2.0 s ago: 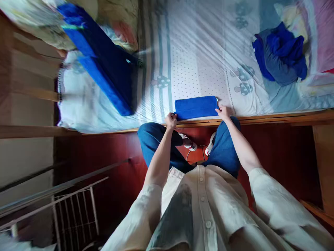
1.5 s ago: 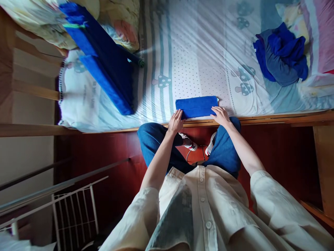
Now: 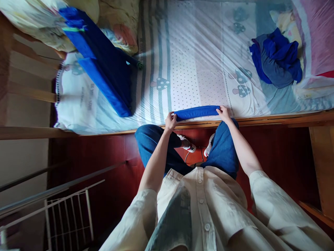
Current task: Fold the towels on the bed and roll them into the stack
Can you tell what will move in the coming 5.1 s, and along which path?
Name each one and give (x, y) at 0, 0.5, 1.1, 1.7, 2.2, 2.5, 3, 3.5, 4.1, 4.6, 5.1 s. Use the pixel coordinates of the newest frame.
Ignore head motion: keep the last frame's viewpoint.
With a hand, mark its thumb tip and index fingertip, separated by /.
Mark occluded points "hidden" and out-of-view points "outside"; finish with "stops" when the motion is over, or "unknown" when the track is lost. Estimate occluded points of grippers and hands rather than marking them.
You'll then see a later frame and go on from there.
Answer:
bright blue towel: (197, 112) (197, 113) (196, 113) (197, 112) (196, 112) (198, 110) (193, 107) (169, 106) (112, 88) (86, 97) (95, 97)
left hand: (175, 114)/(175, 112) (176, 113)/(175, 113) (177, 112)/(175, 112) (178, 115)/(174, 115) (178, 111)/(175, 111) (178, 105)/(175, 107) (182, 104)/(182, 101) (155, 102)/(154, 94) (146, 111)/(135, 105) (123, 114)/(111, 109) (128, 116)/(114, 110)
right hand: (215, 108)/(215, 109) (215, 108)/(216, 110) (213, 108)/(215, 111) (216, 110)/(216, 110) (217, 111)/(216, 110) (217, 111)/(217, 111) (193, 112)/(189, 92) (162, 107)/(165, 99) (69, 84)/(94, 80) (43, 97)/(62, 85) (58, 93)/(76, 85)

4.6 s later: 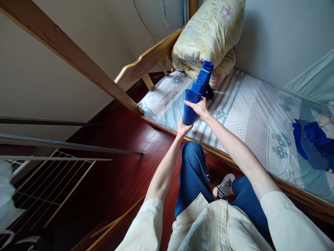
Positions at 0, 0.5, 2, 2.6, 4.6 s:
left hand: (193, 125)/(187, 118) (188, 126)/(182, 118) (189, 122)/(182, 115) (190, 123)/(179, 114) (240, 160)/(246, 152)
right hand: (180, 100)/(188, 97) (179, 99)/(186, 98) (184, 105)/(190, 95) (223, 129)/(226, 123) unknown

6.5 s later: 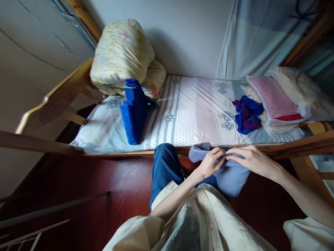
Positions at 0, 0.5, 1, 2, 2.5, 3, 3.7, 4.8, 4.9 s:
gray-blue towel: (227, 173) (228, 182) (215, 176) (198, 173) (187, 146) (197, 159) (195, 121) (191, 124) (191, 125)
left hand: (225, 157)/(227, 157) (213, 159)/(218, 158) (165, 159)/(174, 154) (107, 161)/(104, 162) (98, 124)/(96, 123) (110, 148)/(109, 148) (134, 102)/(133, 100) (153, 143)/(156, 143) (153, 143)/(156, 143)
right hand: (228, 155)/(223, 156) (230, 170)/(224, 165) (246, 163)/(241, 163) (261, 154)/(266, 157) (269, 131)/(269, 129) (268, 152)/(271, 151) unknown

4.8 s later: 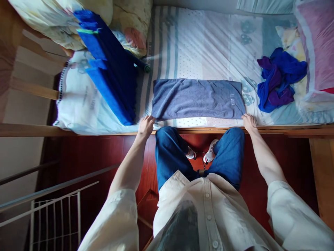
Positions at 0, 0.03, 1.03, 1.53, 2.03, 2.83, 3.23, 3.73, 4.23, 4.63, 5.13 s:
gray-blue towel: (198, 99) (198, 99) (194, 93) stops
left hand: (152, 122)/(157, 121) (152, 122)/(157, 121) (185, 108)/(185, 101) (186, 112)/(185, 103) (186, 113)/(185, 103) (187, 111)/(186, 103) (186, 111)/(186, 103) (178, 112)/(183, 107) (164, 112)/(170, 107) (157, 82)/(162, 83) (159, 81)/(160, 83)
right hand: (244, 119)/(239, 119) (244, 119)/(239, 119) (203, 106)/(198, 101) (185, 107)/(179, 101) (217, 107)/(213, 101) (215, 104)/(217, 98) (191, 106)/(192, 99) stops

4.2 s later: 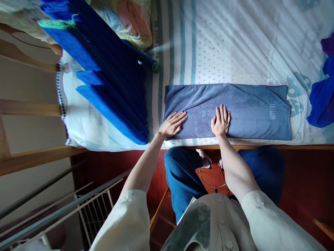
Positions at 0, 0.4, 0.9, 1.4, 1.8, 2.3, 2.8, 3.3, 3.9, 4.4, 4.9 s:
left hand: (182, 125)/(188, 117) (172, 88)/(177, 87) (174, 84)/(174, 85) (185, 98)/(184, 88) (174, 125)/(175, 114) (210, 112)/(209, 100) stops
right hand: (215, 117)/(215, 107) (215, 117)/(215, 107) (214, 118)/(215, 107) (215, 117)/(215, 107) (214, 117)/(215, 107) (215, 117)/(215, 107) (240, 104)/(232, 100) (251, 84)/(250, 86) (281, 87)/(277, 87) (285, 79)/(282, 82) (274, 90)/(279, 82)

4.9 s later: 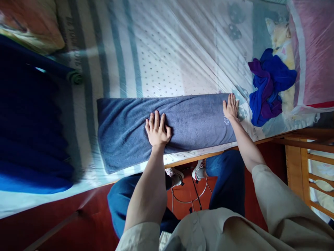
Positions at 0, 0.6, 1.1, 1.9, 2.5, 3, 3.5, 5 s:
left hand: (169, 126)/(165, 113) (169, 126)/(165, 113) (168, 126)/(164, 113) (182, 110)/(181, 98) (136, 92)/(134, 93) (133, 112)/(125, 98) (129, 143)/(121, 129) (186, 152)/(189, 149)
right hand: (225, 100)/(228, 93) (191, 105)/(191, 94) (215, 102)/(219, 94) (214, 102)/(219, 95) (214, 102)/(218, 94) (215, 102)/(219, 94) (226, 119)/(225, 109) (193, 155)/(192, 152)

